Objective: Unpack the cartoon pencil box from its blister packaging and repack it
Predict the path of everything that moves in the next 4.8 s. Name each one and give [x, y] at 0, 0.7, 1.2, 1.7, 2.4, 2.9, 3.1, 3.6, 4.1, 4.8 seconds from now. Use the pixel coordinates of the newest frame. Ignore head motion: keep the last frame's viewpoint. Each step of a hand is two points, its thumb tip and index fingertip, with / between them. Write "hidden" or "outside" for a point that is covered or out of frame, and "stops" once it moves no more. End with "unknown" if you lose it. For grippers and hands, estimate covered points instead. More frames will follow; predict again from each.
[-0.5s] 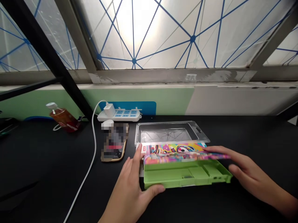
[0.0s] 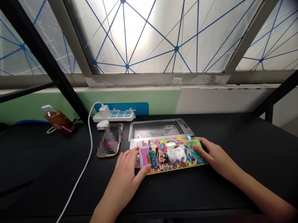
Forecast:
cartoon pencil box with green interior: [171, 157] [164, 156] [168, 157] [168, 157] [164, 130] [160, 130] [161, 131] [160, 129] [160, 129] [157, 137]
printed cartoon backing card: [162, 142] [162, 142] [162, 142] [162, 142] [162, 142] [162, 142] [162, 142] [164, 154] [174, 164] [206, 145]
clear plastic blister tray: [160, 129] [160, 129] [160, 129] [160, 129] [160, 129] [160, 129] [160, 129] [160, 129] [160, 129] [159, 138]
left hand: [147, 163]/[143, 152] [148, 169]/[140, 141] [140, 163]/[137, 146] [139, 162]/[136, 145] [151, 142]/[139, 119] [148, 135]/[142, 124] [157, 136]/[151, 124] [162, 138]/[155, 126] [161, 136]/[155, 126] [161, 138]/[156, 133]
right hand: [194, 145]/[192, 140] [167, 146]/[168, 144] [200, 178]/[189, 159] [199, 158]/[192, 141] [189, 138]/[188, 124] [179, 134]/[176, 126] [175, 150]/[169, 139] [174, 176]/[161, 151] [169, 153]/[172, 148] [193, 131]/[198, 135]

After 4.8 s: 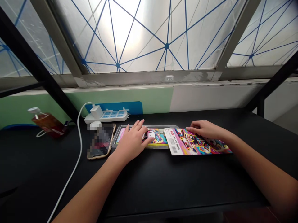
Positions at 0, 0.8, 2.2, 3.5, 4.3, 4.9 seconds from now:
cartoon pencil box with green interior: [149, 136] hidden [155, 140] [158, 139] [156, 142] [156, 142]
printed cartoon backing card: [198, 142] [203, 139] [200, 141] [208, 143] [213, 145] [209, 146]
clear plastic blister tray: [150, 137] hidden [154, 142] [159, 141] [157, 143] [157, 143]
right hand: [186, 129]/[191, 132] [188, 128]/[192, 131] [186, 135]/[182, 125] [192, 135]/[199, 136] [184, 130]/[186, 134] [181, 130]/[182, 133]

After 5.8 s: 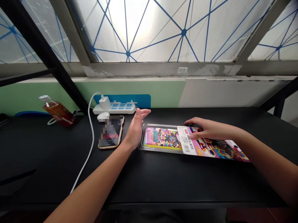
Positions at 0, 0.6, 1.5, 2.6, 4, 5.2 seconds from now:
cartoon pencil box with green interior: [166, 138] hidden hidden [167, 129] [165, 128] [171, 127]
printed cartoon backing card: [212, 144] [176, 141] [174, 137] [169, 140] [167, 138] [175, 141]
clear plastic blister tray: [165, 139] hidden hidden [167, 130] [167, 129] [173, 130]
left hand: [138, 109]/[150, 111] [132, 110]/[149, 111] [157, 129]/[155, 123] [165, 138]/[162, 125] [158, 136]/[157, 122] [157, 138]/[161, 128]
right hand: [190, 136]/[184, 125] [151, 134]/[153, 125] [183, 127]/[185, 128] [186, 140]/[187, 144] [183, 139]/[187, 139] [183, 130]/[183, 120]

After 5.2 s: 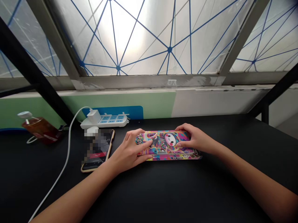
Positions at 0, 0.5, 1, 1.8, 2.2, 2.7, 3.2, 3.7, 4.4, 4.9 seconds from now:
cartoon pencil box with green interior: [164, 142] [162, 143] [160, 141] hidden hidden hidden [150, 142] stops
printed cartoon backing card: [169, 157] [169, 158] [161, 127] [159, 139] [170, 137] [179, 137] [192, 136] [194, 137] [224, 134] [170, 180]
clear plastic blister tray: [166, 145] [164, 146] [161, 138] hidden hidden hidden [150, 137] stops
left hand: [149, 155]/[152, 144] [149, 157]/[149, 149] [132, 133]/[130, 136] [145, 145]/[144, 131] [146, 147]/[142, 133] [151, 152]/[146, 135] [152, 146]/[146, 133] [150, 142]/[147, 131] [141, 138]/[140, 131] [143, 138]/[143, 131]
right hand: [177, 145]/[176, 133] [177, 146]/[177, 134] [180, 145]/[180, 126] [171, 156]/[163, 136] [183, 147]/[177, 137] [167, 157]/[159, 138] [169, 148]/[162, 135] [172, 147]/[163, 137] [200, 131]/[184, 123] outside/[126, 191]

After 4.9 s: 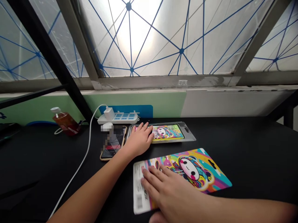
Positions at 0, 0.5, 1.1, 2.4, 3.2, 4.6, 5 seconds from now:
cartoon pencil box with green interior: [160, 133] [160, 133] [160, 133] [162, 133] [176, 168] [176, 162] [176, 160]
printed cartoon backing card: [179, 175] [174, 158] [177, 155] [136, 150] stops
left hand: [154, 134]/[154, 128] [159, 136]/[157, 128] [159, 133]/[158, 128] [150, 133]/[148, 120] [149, 179]/[143, 150] [145, 168]/[139, 151] [145, 172]/[144, 165]
right hand: [146, 220]/[139, 178] [145, 175]/[138, 165] [147, 161]/[148, 163] [174, 132]/[176, 125] [198, 181]/[190, 158] [208, 164]/[203, 151] [201, 151]/[197, 145]

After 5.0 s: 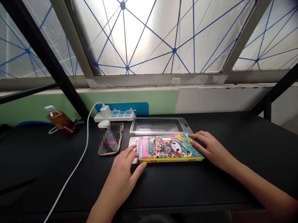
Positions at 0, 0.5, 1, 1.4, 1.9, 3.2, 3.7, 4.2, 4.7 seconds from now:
cartoon pencil box with green interior: [169, 149] [160, 149] [161, 151] [167, 154] [167, 149] [159, 127] [154, 127] stops
printed cartoon backing card: [134, 144] [134, 144] [134, 144] [134, 144] [134, 144] [134, 144] [168, 153] [176, 162] [201, 140]
left hand: [142, 162]/[141, 157] [138, 159]/[137, 139] [134, 156]/[140, 145] [142, 163]/[136, 145] [135, 157]/[132, 140] [156, 133]/[152, 120] [151, 131]/[147, 125] [153, 132]/[152, 125] [155, 134]/[154, 132]
right hand: [192, 142]/[189, 137] [163, 141]/[164, 141] [172, 151]/[170, 146] [204, 178]/[195, 140] [198, 154]/[194, 141] [172, 145]/[169, 140] [172, 153]/[167, 145] [172, 144]/[178, 144] [192, 127]/[196, 131]

